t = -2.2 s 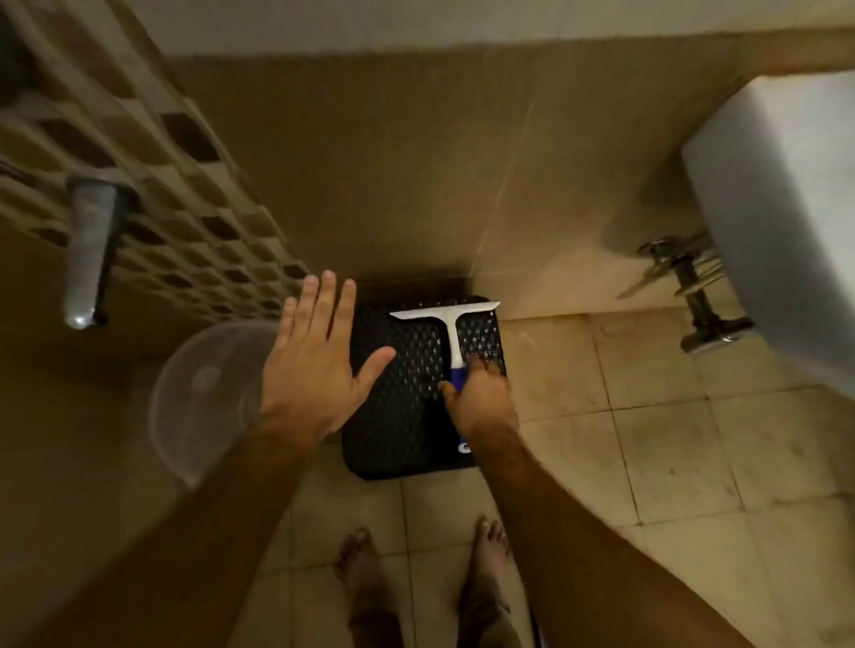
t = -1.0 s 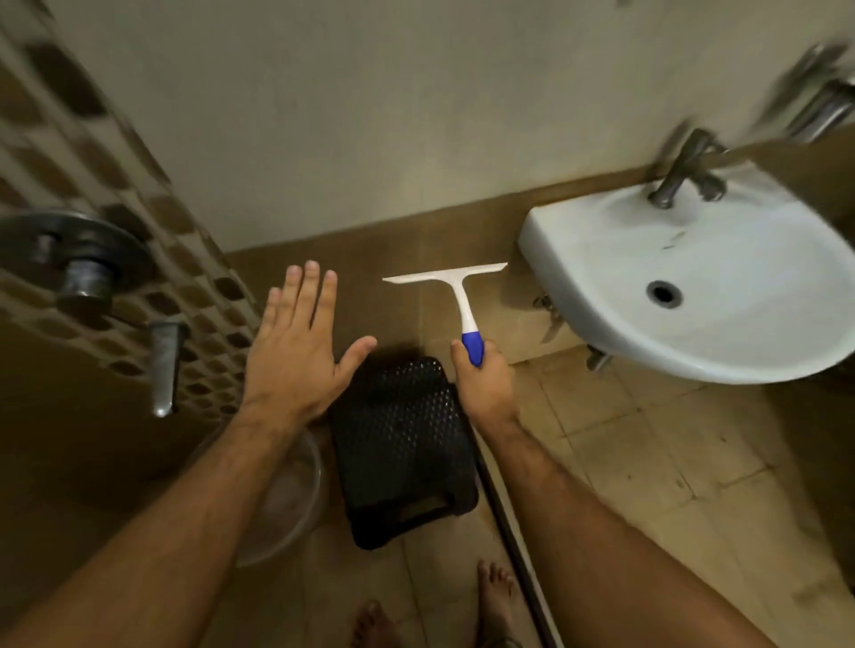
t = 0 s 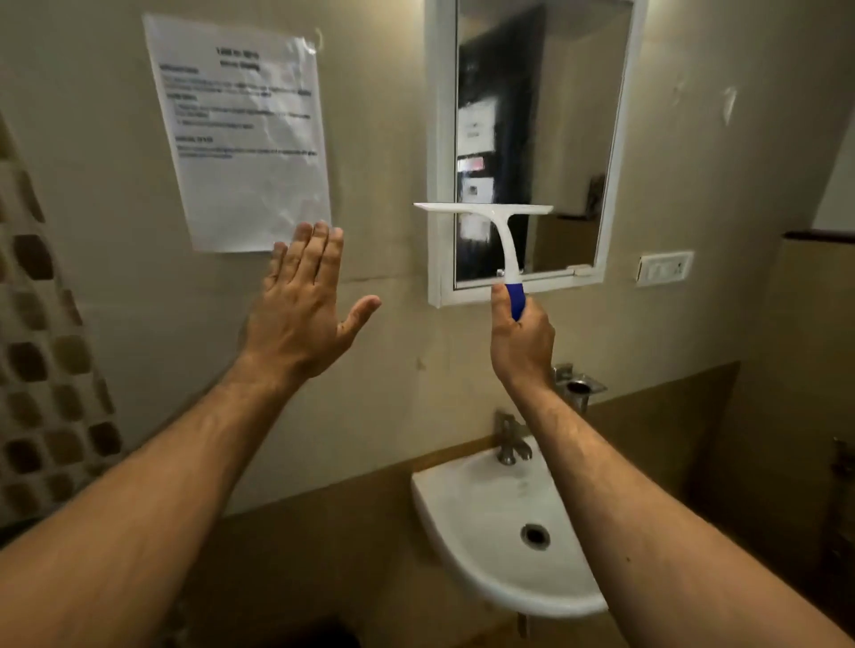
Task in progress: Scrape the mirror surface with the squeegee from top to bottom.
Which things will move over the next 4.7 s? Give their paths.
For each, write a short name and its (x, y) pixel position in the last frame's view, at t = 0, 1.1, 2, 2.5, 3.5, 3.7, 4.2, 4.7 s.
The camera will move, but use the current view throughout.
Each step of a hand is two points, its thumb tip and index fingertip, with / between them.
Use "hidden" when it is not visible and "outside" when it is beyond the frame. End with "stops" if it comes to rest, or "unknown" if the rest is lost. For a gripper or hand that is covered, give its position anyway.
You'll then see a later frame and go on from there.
white squeegee with blue handle: (510, 261) (549, 60) (555, 43) (550, 61) (546, 95) (543, 66) (550, 79) (544, 102)
left hand: (372, 293)/(330, 229) (455, 58)/(450, 17) (450, 55)/outside (456, 45)/outside (453, 50)/(435, 11) (452, 50)/(434, 11) (449, 69)/(432, 33) (448, 74)/(432, 40)
right hand: (500, 283)/(492, 308) (548, 69)/(525, 99) (552, 53)/(536, 75) (549, 69)/(533, 92) (541, 108)/(528, 128) (540, 75)/(525, 97) (549, 87)/(532, 112) (540, 110)/(526, 134)

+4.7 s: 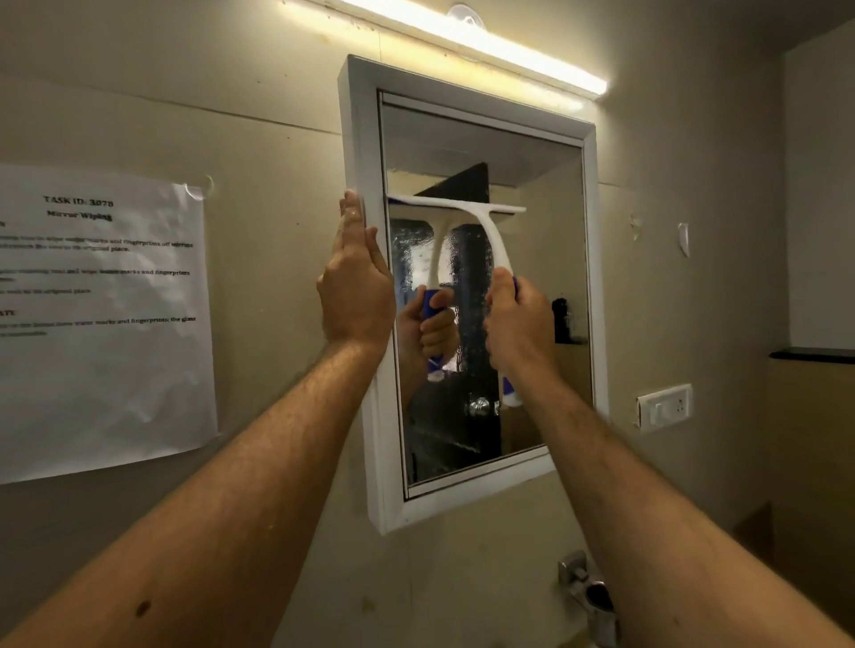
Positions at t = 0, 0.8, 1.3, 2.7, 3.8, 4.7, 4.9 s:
white squeegee with blue handle: (501, 257) (507, 327) (502, 330) (507, 311) (494, 236) (499, 279) (490, 255)
left hand: (370, 229)/(346, 191) (369, 233)/(347, 197) (372, 240)/(349, 202) (371, 263)/(350, 229) (375, 268)/(353, 234) stops
right hand: (498, 266)/(483, 294) (504, 339)/(490, 366) (498, 345)/(485, 373) (504, 323)/(489, 353) (494, 250)/(476, 279) (497, 293)/(479, 319) (485, 269)/(467, 293)

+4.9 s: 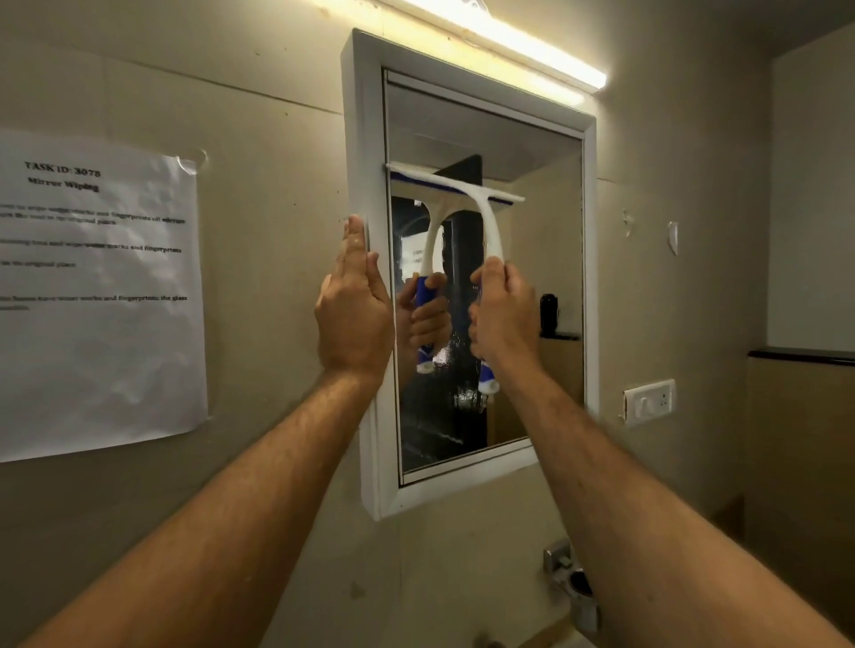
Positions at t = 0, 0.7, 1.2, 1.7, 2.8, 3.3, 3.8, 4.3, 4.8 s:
white squeegee with blue handle: (493, 242) (499, 358) (503, 362) (503, 375) (511, 355) (513, 375) (514, 416) (509, 445) (513, 444)
left hand: (375, 253)/(354, 216) (374, 287)/(352, 249) (371, 321)/(355, 287) (368, 321)/(353, 285) (369, 328)/(353, 294) stops
right hand: (488, 256)/(468, 279) (495, 377)/(478, 397) (501, 380)/(483, 404) (498, 392)/(484, 422) (509, 370)/(495, 399) (511, 392)/(497, 418) (513, 436)/(500, 464) (504, 467)/(494, 494) (511, 467)/(502, 492)

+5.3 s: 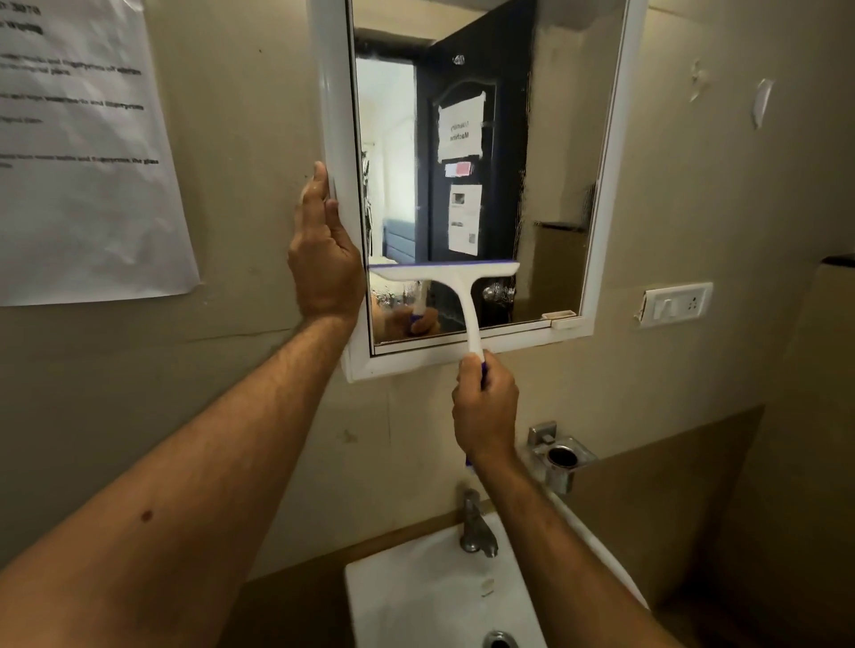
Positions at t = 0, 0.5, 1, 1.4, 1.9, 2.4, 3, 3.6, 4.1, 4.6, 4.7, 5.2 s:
white squeegee with blue handle: (473, 333) (475, 346) (470, 345) (478, 350) (474, 356) (472, 386) (475, 356) (481, 354) (475, 370) (476, 390) (481, 364) (478, 310)
left hand: (328, 199)/(316, 167) (327, 198)/(315, 166) (325, 203)/(312, 171) (323, 204)/(309, 172) (321, 204)/(307, 170) (322, 206)/(309, 172) (323, 216)/(323, 210) (330, 242)/(329, 248) (328, 244)/(325, 248) (328, 246)/(322, 247) (330, 245)/(324, 246) (325, 218)/(320, 213)
right hand: (467, 355)/(455, 376) (467, 368)/(458, 390) (463, 368)/(453, 389) (472, 370)/(461, 391) (467, 376)/(457, 398) (467, 407)/(459, 431) (470, 380)/(458, 402) (475, 376)/(463, 396) (471, 395)/(458, 416) (475, 406)/(462, 432) (478, 384)/(463, 407) (476, 333)/(460, 361)

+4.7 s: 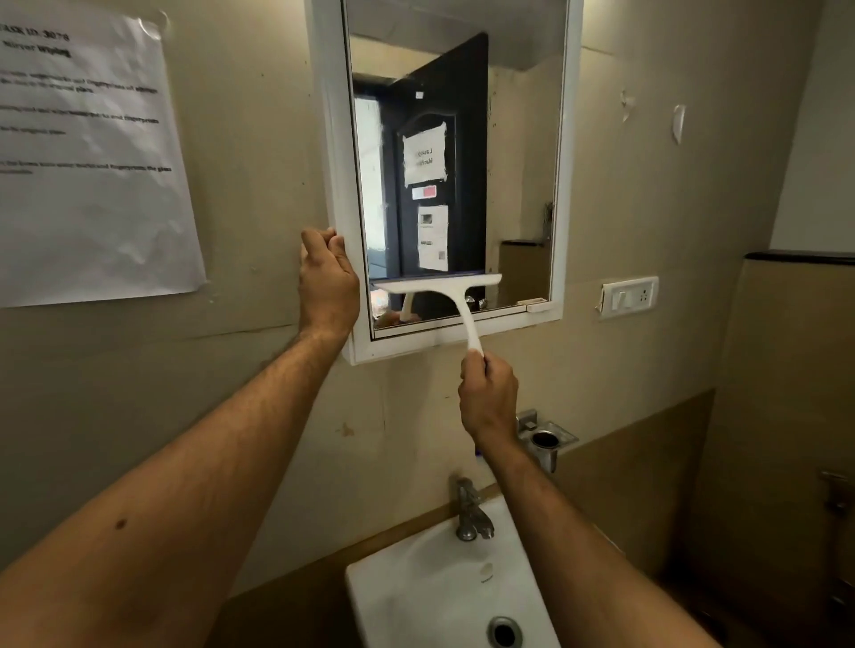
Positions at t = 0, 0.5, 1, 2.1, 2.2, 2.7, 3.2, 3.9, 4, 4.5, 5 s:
white squeegee with blue handle: (472, 334) (467, 285) (471, 232) (466, 180) (462, 181) (472, 156) (500, 83) (517, 81) (514, 109) (529, 105) (536, 115)
left hand: (334, 235)/(326, 238) (329, 211)/(323, 208) (325, 152)/(322, 159) (317, 95)/(315, 100) (316, 95)/(310, 98) (319, 43)/(308, 49) stops
right hand: (471, 352)/(458, 374) (467, 304)/(453, 332) (470, 248)/(453, 275) (465, 199)/(451, 223) (461, 199)/(447, 224) (471, 171)/(457, 195) (503, 100)/(490, 109) (516, 105)/(500, 115) (516, 138)/(495, 148) (539, 125)/(525, 122) (549, 131)/(527, 136)

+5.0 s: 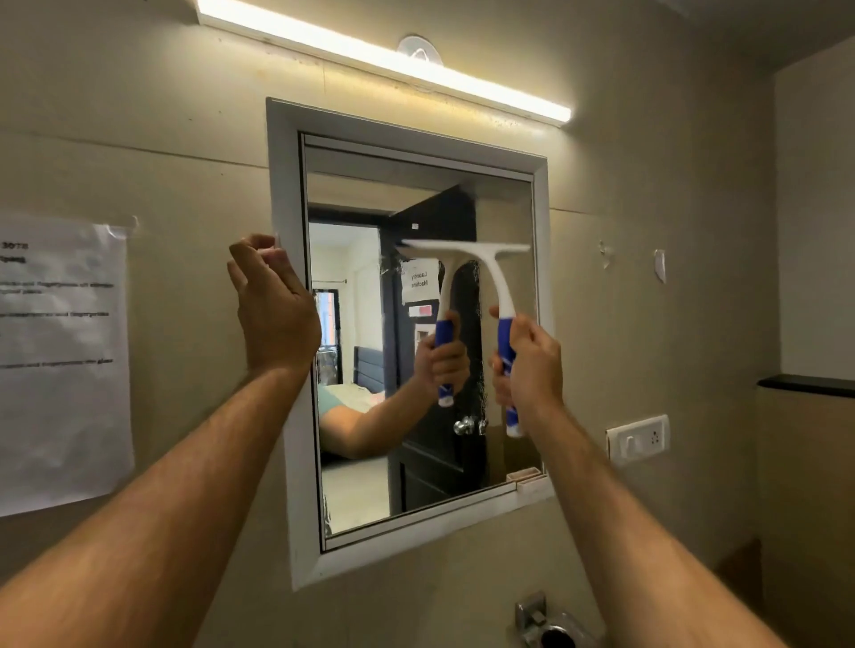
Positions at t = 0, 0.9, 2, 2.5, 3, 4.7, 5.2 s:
white squeegee with blue handle: (505, 298) (514, 261) (526, 327) (527, 342) (530, 373) (523, 444) (529, 451)
right hand: (520, 317)/(499, 316) (533, 274)/(506, 276) (543, 341)/(515, 345) (544, 357)/(518, 358) (548, 389)/(522, 387) (540, 466)/(518, 460) (545, 471)/(520, 470)

